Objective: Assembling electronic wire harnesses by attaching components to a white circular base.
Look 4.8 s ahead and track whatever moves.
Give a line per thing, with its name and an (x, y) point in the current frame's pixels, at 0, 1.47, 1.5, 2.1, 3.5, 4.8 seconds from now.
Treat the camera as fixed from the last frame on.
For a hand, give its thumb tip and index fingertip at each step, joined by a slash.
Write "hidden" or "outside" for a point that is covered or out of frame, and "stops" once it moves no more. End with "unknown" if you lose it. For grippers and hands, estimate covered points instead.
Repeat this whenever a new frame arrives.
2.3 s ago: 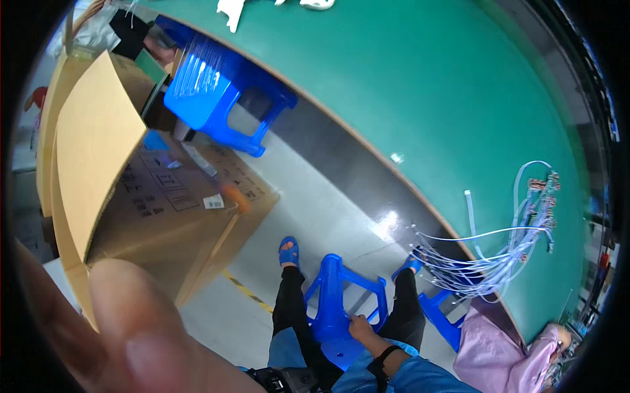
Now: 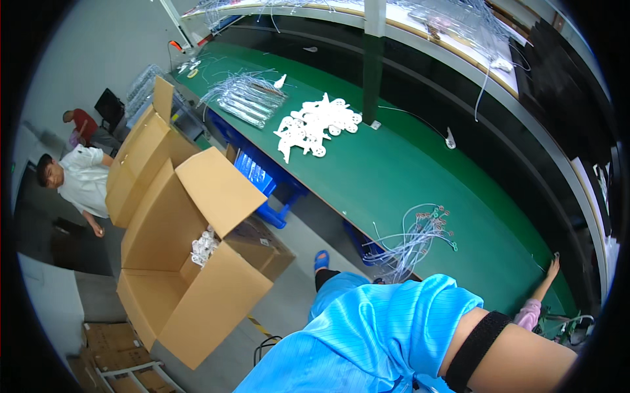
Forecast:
white plastic circular base with arm: hidden (334, 140) (346, 143) (408, 194) (392, 175) (359, 132)
thin blue-white wire with small end component: hidden (438, 206) (435, 206) hidden (449, 172) (434, 149)
right hand: (436, 302)/(429, 302) (438, 220)/(424, 225) (437, 219)/(423, 224) (418, 204)/(409, 214) (431, 178)/(405, 174) (474, 214)/(491, 203)

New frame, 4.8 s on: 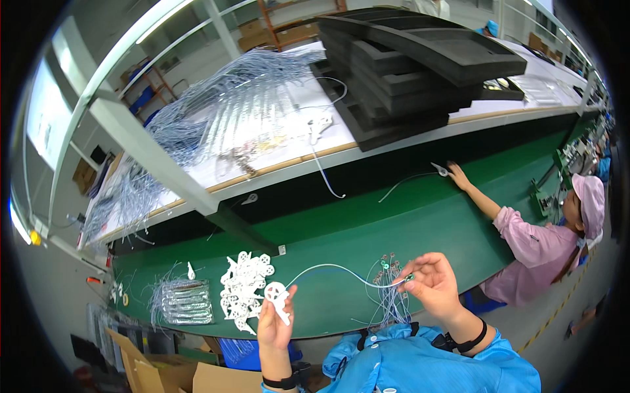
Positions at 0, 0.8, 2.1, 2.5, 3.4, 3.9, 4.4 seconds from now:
white plastic circular base with arm: (278, 298) (303, 301) (335, 299) (341, 298) (345, 314) stops
thin blue-white wire with small end component: (337, 266) (356, 320) (321, 290) hidden hidden hidden hidden
left hand: (269, 302)/(273, 286) (298, 308)/(295, 290) (344, 314)/(329, 289) (347, 312)/(339, 287) (339, 318)/(352, 303) stops
right hand: (409, 286)/(416, 262) (387, 279)/(395, 268) (345, 309)/(341, 297) (351, 306)/(349, 294) (355, 318)/(348, 308) stops

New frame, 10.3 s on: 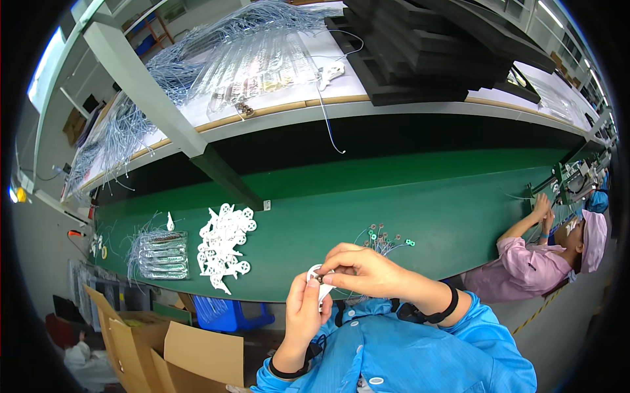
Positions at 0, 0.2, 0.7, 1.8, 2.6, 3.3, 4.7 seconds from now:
white plastic circular base with arm: (318, 279) (318, 279) (319, 288) (322, 286) (334, 303) (343, 308) (329, 318)
left hand: (312, 280)/(324, 274) (312, 280)/(326, 275) (313, 290)/(324, 283) (319, 289)/(328, 282) (345, 321)/(324, 282) (353, 330)/(330, 291) (335, 346)/(324, 296)
right hand: (330, 281)/(322, 273) (330, 283)/(322, 274) (331, 292)/(325, 285) (334, 292)/(328, 284) (352, 311)/(344, 299) (367, 314)/(359, 302) (354, 326)/(349, 318)

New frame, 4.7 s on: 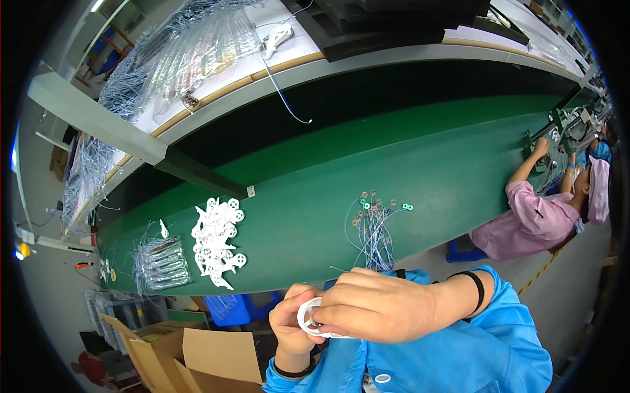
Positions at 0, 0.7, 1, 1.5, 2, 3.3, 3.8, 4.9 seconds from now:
white plastic circular base with arm: (313, 317) (307, 321) (304, 320) (299, 318) (299, 316) (308, 305) (311, 277) (473, 107)
left hand: (326, 345)/(305, 292) (315, 344)/(301, 290) (311, 342)/(300, 288) (309, 341)/(296, 290) (312, 340)/(293, 288) (297, 317)/(303, 271) (302, 290)/(303, 249) (239, 228)/(231, 225)
right hand: (341, 325)/(332, 318) (338, 331)/(332, 320) (336, 328)/(326, 316) (320, 323)/(311, 315) (323, 324)/(309, 318) (332, 309)/(309, 301) (325, 281)/(309, 268) (408, 209)/(409, 223)

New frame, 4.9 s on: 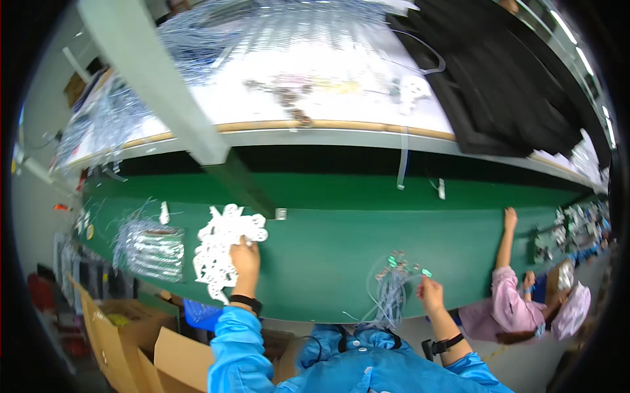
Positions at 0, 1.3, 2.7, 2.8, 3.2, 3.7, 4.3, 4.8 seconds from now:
white plastic circular base with arm: (244, 239) (313, 294) (354, 295) (354, 295) (346, 293) (361, 319) (353, 327) (346, 321)
bundle of blue-white wires with small round components: (392, 290) (394, 295) (380, 288) stops
left hand: (251, 245)/(242, 239) (328, 311)/(322, 307) (367, 303)/(365, 304) (366, 304)/(365, 304) (351, 300)/(352, 298) (372, 328)/(371, 328) (361, 332)/(361, 327) (359, 326)/(359, 320)
right hand: (423, 274)/(420, 285) (410, 264)/(409, 266) (372, 316)/(368, 319) (375, 313)/(371, 317) (382, 319)/(380, 322) (384, 323)/(382, 324) (372, 328)/(372, 325) (375, 316)/(376, 315)

